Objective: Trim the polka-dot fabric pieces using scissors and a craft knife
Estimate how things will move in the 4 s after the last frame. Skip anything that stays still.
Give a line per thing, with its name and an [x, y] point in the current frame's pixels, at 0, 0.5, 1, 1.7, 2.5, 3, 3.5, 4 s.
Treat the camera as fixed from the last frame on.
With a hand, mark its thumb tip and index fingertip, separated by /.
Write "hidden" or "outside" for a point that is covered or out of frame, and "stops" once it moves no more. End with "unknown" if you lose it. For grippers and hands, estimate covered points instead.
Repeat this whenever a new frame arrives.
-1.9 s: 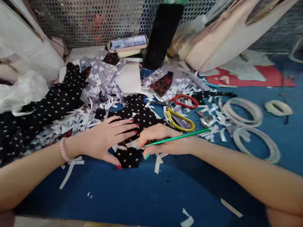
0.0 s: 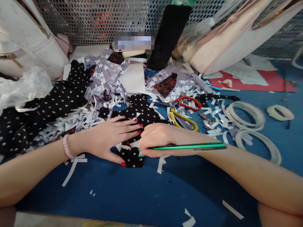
green craft knife: [186, 147] [195, 141] [183, 143] [182, 143] [183, 142] [190, 143] [179, 141] [181, 143]
right hand: [140, 154]/[156, 157] [147, 147]/[164, 152] [142, 157]/[144, 158] [138, 150]/[157, 152] [141, 148]/[158, 150] [145, 147]/[164, 149] [138, 152]/[147, 157] [138, 149]/[155, 150]

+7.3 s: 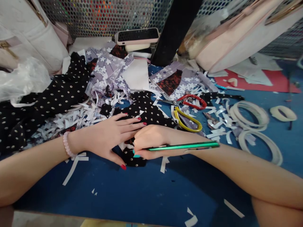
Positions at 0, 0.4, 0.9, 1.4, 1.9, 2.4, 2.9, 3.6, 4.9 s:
green craft knife: [182, 146] [172, 139] [171, 132] [176, 130] [178, 143] [178, 145] [183, 144] [210, 179] [250, 147]
left hand: [127, 170]/[144, 133] [126, 170]/[143, 136] [127, 169]/[143, 138] [128, 169]/[144, 136] [128, 170]/[140, 139] [128, 169]/[138, 139] [128, 168]/[142, 136] [128, 170]/[143, 133] [128, 132]/[127, 111]
right hand: [135, 153]/[151, 159] [132, 154]/[150, 153] [133, 148]/[153, 144] [137, 147]/[158, 146] [134, 153]/[145, 159] [133, 154]/[148, 157] [137, 148]/[156, 152] [151, 151]/[154, 146] [190, 108]/[180, 109]

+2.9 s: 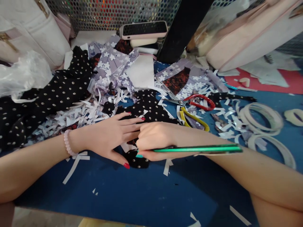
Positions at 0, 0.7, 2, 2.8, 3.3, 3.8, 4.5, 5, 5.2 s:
green craft knife: [194, 149] [229, 193] [274, 157] [302, 167] [302, 167] [302, 167] outside hidden hidden
black polka-dot fabric piece on white paper template: [145, 118] [145, 118] [145, 118] [146, 128] [142, 134] [136, 113] [117, 88] stops
left hand: [130, 169]/[145, 137] [130, 171]/[147, 133] [130, 131]/[130, 109] [128, 130]/[117, 109] [126, 135]/[115, 118] [119, 102]/[122, 97] [112, 103]/[110, 90] stops
right hand: [140, 149]/[161, 155] [155, 153]/[158, 147] [197, 109]/[186, 109] [197, 112]/[191, 110] [213, 105]/[208, 102] [223, 101]/[217, 103] [221, 95]/[209, 96] [259, 84]/[245, 83] [296, 76]/[280, 74]

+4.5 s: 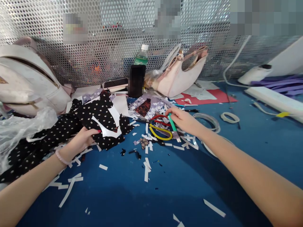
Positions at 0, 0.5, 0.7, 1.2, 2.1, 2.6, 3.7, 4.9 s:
green craft knife: [172, 123] [181, 115] [189, 110] [191, 121] hidden hidden hidden hidden
scissors with red and yellow handles: [157, 126] [157, 126] [157, 126] [157, 126] [154, 126] [156, 122] [151, 125] [150, 126]
black polka-dot fabric piece on white paper template: [103, 121] [104, 122] [104, 122] [96, 117] [91, 111] [105, 123] stops
left hand: [101, 131]/[100, 122] [101, 130]/[100, 122] [100, 131]/[100, 122] [96, 125]/[94, 123] [96, 124]/[91, 123] [97, 122]/[107, 134] [106, 147]/[115, 144] [106, 146]/[116, 144]
right hand: [171, 115]/[166, 116] [182, 107]/[176, 107] [192, 102]/[186, 102] [184, 112]/[184, 117] [161, 129]/[160, 128] [161, 124]/[158, 121] [156, 127]/[153, 123] [155, 129]/[152, 125]

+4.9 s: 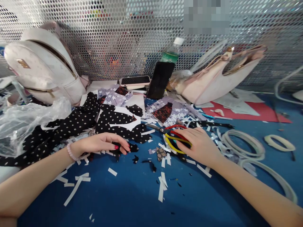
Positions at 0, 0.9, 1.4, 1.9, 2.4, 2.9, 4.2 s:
scissors with red and yellow handles: [170, 134] [170, 134] [171, 135] [186, 132] [210, 121] [196, 126] [203, 127]
left hand: [119, 149]/[130, 149] [119, 148]/[130, 149] [120, 148]/[130, 149] [120, 148]/[130, 149] [120, 147]/[130, 149] [120, 147]/[130, 149] [110, 155]/[129, 153]
right hand: [176, 138]/[172, 132] [175, 139]/[170, 133] [177, 140]/[171, 133] [184, 133]/[185, 127] [191, 127]/[201, 125] [183, 133]/[189, 127] [186, 132]/[193, 128]

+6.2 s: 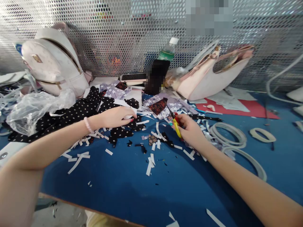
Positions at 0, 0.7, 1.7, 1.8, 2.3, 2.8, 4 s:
scissors with red and yellow handles: [175, 122] [165, 122] [153, 116] [155, 117] [160, 128] [159, 129] [173, 119]
black polka-dot fabric piece on white paper template: [119, 111] [121, 114] [123, 113] [124, 114] [131, 123] stops
left hand: [132, 120]/[137, 120] [133, 107]/[134, 109] [135, 105]/[136, 107] [138, 107]/[138, 109] [146, 116]/[146, 118] [145, 117]/[145, 119] [138, 107]/[145, 105]
right hand: [170, 125]/[172, 121] [164, 124]/[167, 122] [152, 117]/[156, 114] [155, 119]/[159, 116] [159, 128]/[164, 125] [156, 129]/[162, 126] [172, 119]/[178, 121]

